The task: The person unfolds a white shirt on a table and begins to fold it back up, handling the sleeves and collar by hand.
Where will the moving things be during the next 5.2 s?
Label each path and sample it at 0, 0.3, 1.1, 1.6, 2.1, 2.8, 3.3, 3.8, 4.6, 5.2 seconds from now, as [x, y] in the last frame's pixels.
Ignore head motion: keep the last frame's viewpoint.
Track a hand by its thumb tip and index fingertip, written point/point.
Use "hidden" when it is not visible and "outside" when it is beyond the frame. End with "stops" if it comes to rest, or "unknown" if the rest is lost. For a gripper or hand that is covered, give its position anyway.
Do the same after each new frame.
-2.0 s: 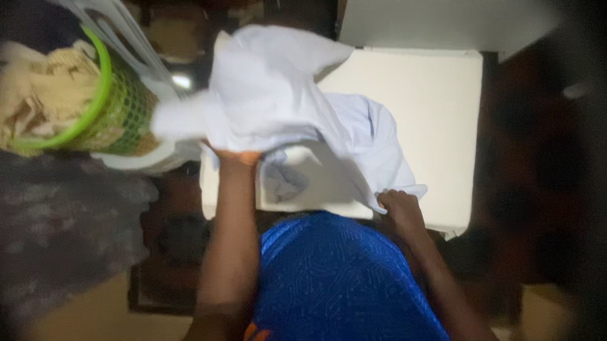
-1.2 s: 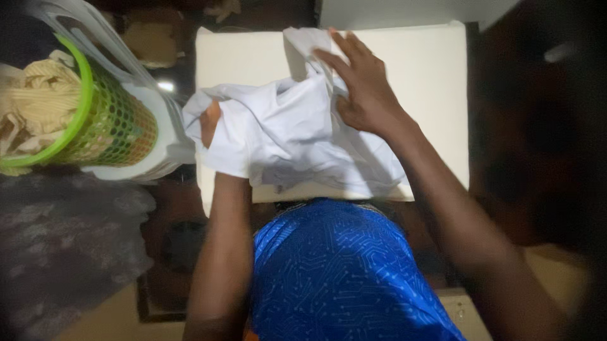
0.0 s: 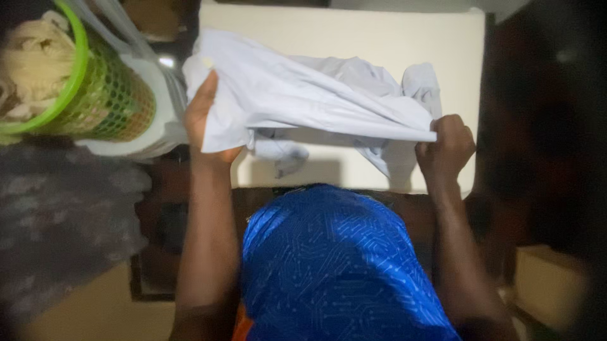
white shirt: [313, 104] [311, 110] [330, 108] [349, 102] [336, 114] [331, 107] [340, 109] [341, 109] [332, 108] [336, 98]
left hand: [211, 80]/[234, 64] [190, 98]/[216, 68] [217, 114]/[222, 111] [343, 129]/[325, 83] [333, 69]/[319, 100] [305, 63]/[315, 85] [332, 75]/[331, 95] [314, 65]/[311, 101] [323, 75]/[324, 86] [339, 106]/[325, 120]
right hand: [432, 127]/[435, 132] [431, 137]/[441, 146] [473, 108]/[492, 115] [481, 59]/[415, 34] [376, 100]/[372, 101] [381, 83]/[361, 88] [386, 78]/[376, 111] [417, 64]/[398, 109] [423, 74]/[412, 92] [377, 117]/[387, 108]

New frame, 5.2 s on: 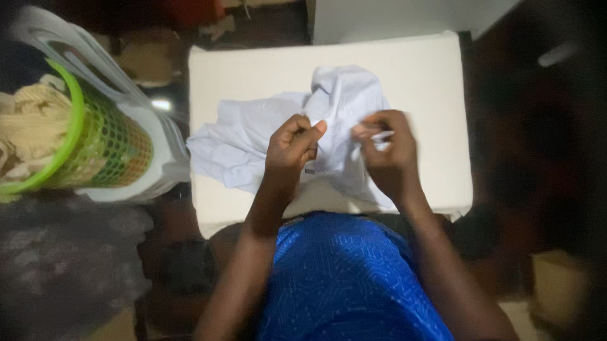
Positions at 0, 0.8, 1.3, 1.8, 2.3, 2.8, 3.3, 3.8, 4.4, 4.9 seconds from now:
white shirt: [318, 118] [314, 134] [300, 128] [308, 133] [314, 123] [311, 130] [311, 136] stops
left hand: [321, 127]/[309, 142] [300, 110]/[305, 116] [318, 128]/[317, 159] [296, 105]/[278, 130] [282, 83]/[292, 91] [317, 140]/[328, 131] [271, 100]/[274, 106] [276, 109]/[279, 111] [278, 118]/[270, 101] [266, 110]/[250, 96]
right hand: [360, 133]/[369, 123] [366, 124]/[355, 123] [371, 125]/[362, 127] [369, 129]/[361, 130] [394, 114]/[387, 107] [376, 126]/[376, 118] [395, 117]/[398, 110] [410, 117]/[410, 108] [422, 112]/[413, 106] [408, 110]/[399, 105]

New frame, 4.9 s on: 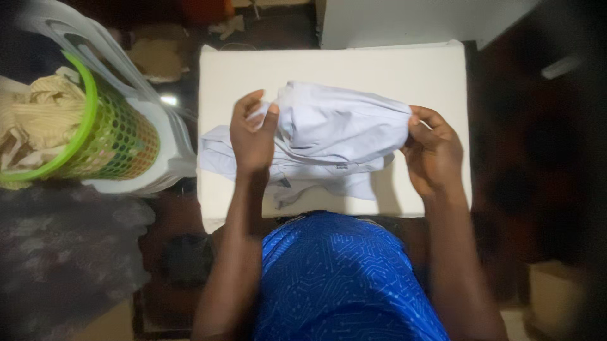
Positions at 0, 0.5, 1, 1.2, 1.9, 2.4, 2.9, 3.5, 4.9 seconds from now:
white shirt: [318, 137] [314, 137] [299, 142] [308, 138] [309, 136] [329, 126] [321, 128] [316, 129] [310, 136]
left hand: [274, 109]/[259, 96] [313, 118]/[318, 119] [270, 92]/[283, 112] [273, 96]/[281, 102] [266, 100]/[301, 89] [274, 95]/[280, 101] [285, 111]/[270, 95] [248, 97]/[255, 92] [239, 97]/[237, 89]
right hand: [412, 115]/[404, 110] [352, 125]/[352, 104] [349, 117]/[341, 105] [395, 78]/[384, 73] [377, 72]/[357, 108] [418, 83]/[399, 84] [408, 86]/[393, 87] [386, 114]/[376, 100] [377, 117]/[384, 95]

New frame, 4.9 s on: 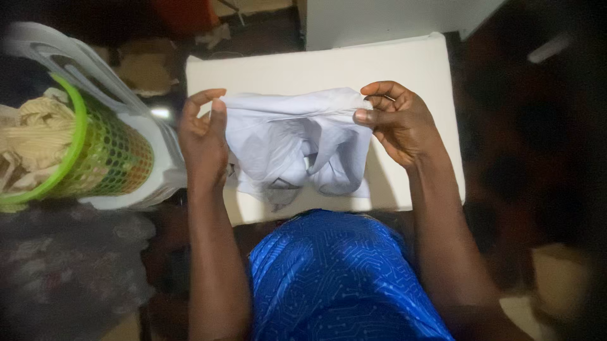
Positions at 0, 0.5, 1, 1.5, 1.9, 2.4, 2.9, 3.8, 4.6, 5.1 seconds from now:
white shirt: [296, 137] [298, 141] [305, 131] [322, 127] [291, 127] [291, 129] [293, 132] [291, 130] [286, 134] [284, 128]
left hand: [224, 103]/[222, 95] [235, 94]/[224, 86] [310, 193]/[317, 172] [239, 127]/[271, 117] [271, 111]/[302, 124] [272, 108]/[294, 131] [295, 119]/[303, 124] [287, 119]/[295, 114] [259, 105]/[282, 102] [295, 129]/[304, 139]
right hand: [359, 116]/[365, 94] [363, 102]/[367, 93] [376, 87]/[382, 77] [419, 79]/[428, 68] [315, 131]/[323, 123] [314, 133]/[314, 127] [313, 139]/[316, 128] [309, 147]/[307, 142] [303, 160]/[303, 146] [308, 147]/[310, 149]

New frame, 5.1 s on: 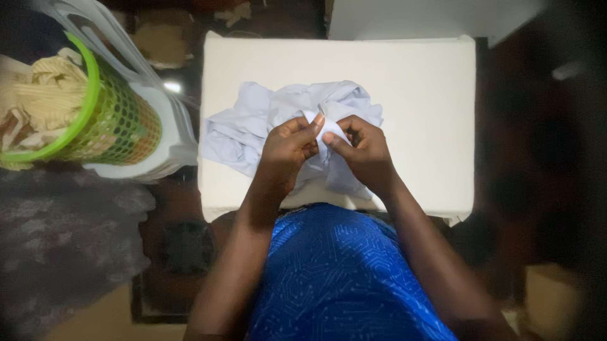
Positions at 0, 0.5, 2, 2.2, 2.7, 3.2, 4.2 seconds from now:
white shirt: [303, 114] [309, 118] [314, 117] [315, 117] [317, 117] [296, 110] [292, 108]
left hand: [316, 116]/[324, 128] [311, 107]/[314, 115] [316, 99]/[314, 94] [311, 94]/[306, 90] [321, 100]/[314, 96] [334, 125]/[328, 115] [323, 114]/[322, 111]
right hand: [327, 136]/[329, 138] [327, 140]/[327, 136] [322, 127]/[326, 118] [331, 124]/[329, 121] [335, 122]/[327, 121] [349, 103]/[342, 98] [333, 111]/[352, 91]

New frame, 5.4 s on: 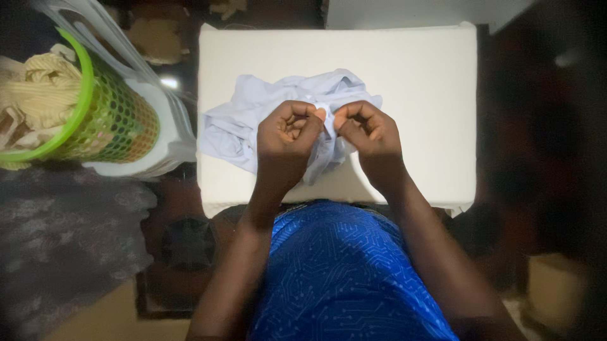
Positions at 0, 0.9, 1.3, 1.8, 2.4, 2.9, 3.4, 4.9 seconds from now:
left hand: [321, 114]/[319, 114] [326, 131]/[320, 131] [311, 114]/[312, 112] [338, 129]/[326, 119] [327, 124]/[324, 123] [322, 120]/[324, 120] [323, 122]/[321, 123] [325, 130]/[326, 128]
right hand: [341, 122]/[335, 123] [343, 114]/[332, 123] [333, 128]/[331, 121] [351, 99]/[348, 92] [353, 113]/[354, 114] [330, 128]/[336, 122] [346, 121]/[344, 120] [348, 125]/[338, 133]

